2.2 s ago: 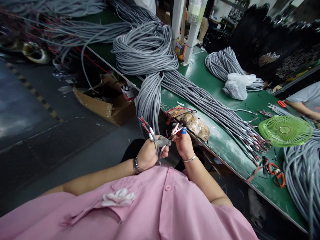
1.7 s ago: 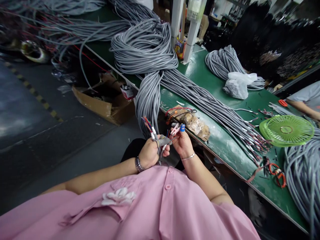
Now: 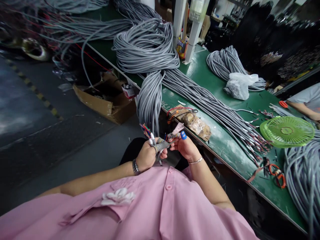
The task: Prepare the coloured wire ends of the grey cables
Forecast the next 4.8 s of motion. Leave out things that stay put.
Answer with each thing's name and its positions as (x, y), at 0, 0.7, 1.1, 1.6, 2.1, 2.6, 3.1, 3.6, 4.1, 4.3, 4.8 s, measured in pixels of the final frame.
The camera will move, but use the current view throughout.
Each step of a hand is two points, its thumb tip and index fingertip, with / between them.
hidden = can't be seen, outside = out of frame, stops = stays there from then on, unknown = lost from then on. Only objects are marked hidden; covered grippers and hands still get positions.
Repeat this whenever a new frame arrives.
bunch of grey cables with coloured wire ends: (153, 139) (156, 143) (155, 137) (159, 135) (159, 143) (156, 143) (159, 147) (153, 141) stops
left hand: (167, 143)/(166, 146) (169, 149)/(167, 153) (169, 140)/(168, 144) (173, 139)/(171, 142) (171, 149)/(168, 151) (169, 147)/(167, 150) (171, 154)/(168, 156) (166, 145)/(165, 146) stops
right hand: (183, 132)/(172, 138) (169, 145)/(170, 144) (185, 129)/(176, 132) (185, 124)/(178, 128) (173, 143)/(171, 142) (175, 147)/(174, 141) (169, 146)/(170, 146) (168, 141)/(169, 142) (164, 141)/(166, 141) stops

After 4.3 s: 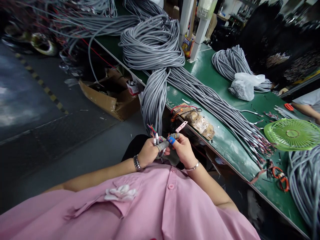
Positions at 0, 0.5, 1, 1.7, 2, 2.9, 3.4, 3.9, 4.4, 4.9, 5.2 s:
bunch of grey cables with coloured wire ends: (157, 139) (156, 140) (156, 137) (154, 135) (158, 134) (162, 133) (160, 133) stops
left hand: (170, 144)/(169, 145) (170, 144)/(168, 144) (169, 141)/(169, 142) (167, 139)/(166, 141) (172, 138)/(171, 141) (175, 140)/(173, 142) (174, 138)/(173, 140) stops
right hand: (168, 138)/(171, 140) (169, 138)/(170, 139) (170, 136)/(171, 138) (182, 133)/(177, 136) (188, 126)/(179, 129) (192, 124)/(180, 126) (188, 124)/(180, 126) (190, 123)/(180, 127) (187, 124)/(181, 125) (187, 124)/(181, 126) (190, 125)/(177, 131)

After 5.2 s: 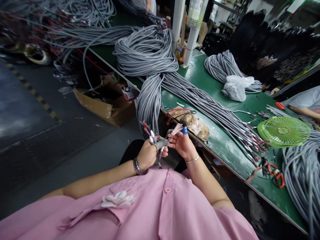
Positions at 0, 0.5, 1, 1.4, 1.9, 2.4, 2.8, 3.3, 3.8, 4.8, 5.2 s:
bunch of grey cables with coloured wire ends: (153, 138) (161, 148) (155, 144) (153, 144) (149, 140) (149, 139) (151, 140) (148, 139) (155, 134) (154, 138) (156, 136)
left hand: (167, 141)/(166, 143) (172, 155)/(169, 156) (168, 148)/(167, 148) (167, 149)/(166, 150) (164, 144)/(163, 144) (164, 143)/(162, 144) (165, 145)/(164, 144) (163, 143)/(162, 145) (170, 139)/(169, 142) (169, 141)/(168, 144) (172, 140)/(169, 141)
right hand: (184, 127)/(172, 134) (168, 146)/(170, 146) (170, 145)/(171, 144) (166, 142)/(167, 143) (166, 140)/(167, 140) (168, 139)/(169, 141) (168, 139)/(167, 140) (178, 135)/(174, 139) (184, 127)/(173, 131) (182, 127)/(176, 129) (184, 127)/(176, 130)

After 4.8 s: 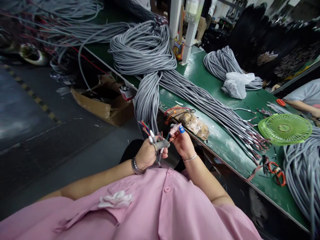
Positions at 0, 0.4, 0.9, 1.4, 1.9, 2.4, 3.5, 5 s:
right hand: (181, 126)/(175, 129) (182, 126)/(174, 129) (182, 124)/(174, 127) (181, 126)/(173, 128) (181, 124)/(174, 126) (184, 125)/(175, 129) (174, 137)/(170, 139) (185, 128)/(176, 133)

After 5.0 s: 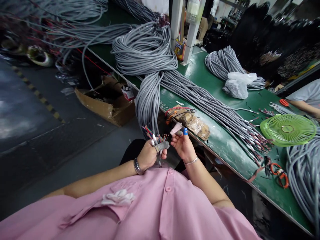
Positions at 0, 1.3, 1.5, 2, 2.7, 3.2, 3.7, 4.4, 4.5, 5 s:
bunch of grey cables with coloured wire ends: (154, 140) (140, 156) (148, 154) (130, 160) (119, 157) (122, 155) (124, 150) (126, 158) (129, 154) (156, 152)
grey cable with coloured wire ends: hidden (178, 163) (177, 164) (176, 167) (170, 167) (171, 166) (171, 163) (172, 168) (172, 166) (172, 160)
left hand: (168, 142)/(167, 145) (159, 154)/(162, 150) (164, 150)/(166, 148) (148, 153)/(149, 149) (138, 151)/(139, 147) (139, 149)/(141, 144) (141, 146)/(143, 142) (145, 151)/(147, 147) (149, 151)/(151, 147) (173, 152)/(178, 146)
right hand: (185, 128)/(176, 133) (183, 157)/(179, 154) (181, 159)/(177, 157) (179, 163)/(175, 160) (173, 161)/(170, 159) (175, 160)/(171, 157) (175, 157)/(171, 155) (175, 162)/(174, 156) (174, 162)/(174, 155) (174, 155)/(172, 151)

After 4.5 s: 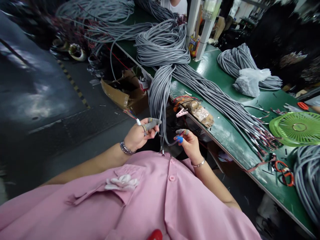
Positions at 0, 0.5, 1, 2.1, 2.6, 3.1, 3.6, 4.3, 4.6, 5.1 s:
bunch of grey cables with coloured wire ends: (141, 125) (162, 126) (160, 122) (161, 121) (164, 124) (163, 122) (163, 116) (167, 114) (165, 114) (162, 116)
grey cable with coloured wire ends: (175, 142) (175, 136) (169, 129) (168, 128) (169, 127) (170, 127) (171, 124) stops
left hand: (156, 125)/(159, 124) (177, 129)/(182, 126) (173, 124)/(176, 122) (173, 125)/(171, 129) (176, 130)/(171, 135) (176, 126)/(173, 132) (175, 122)/(172, 127) stops
right hand: (177, 138)/(178, 133) (177, 132)/(176, 131) (174, 128)/(175, 127) (179, 124)/(179, 128) (174, 123)/(174, 123) (177, 122)/(178, 124) (190, 113)/(182, 117) (188, 109)/(181, 112) (191, 109)/(180, 114) (188, 111)/(180, 115)

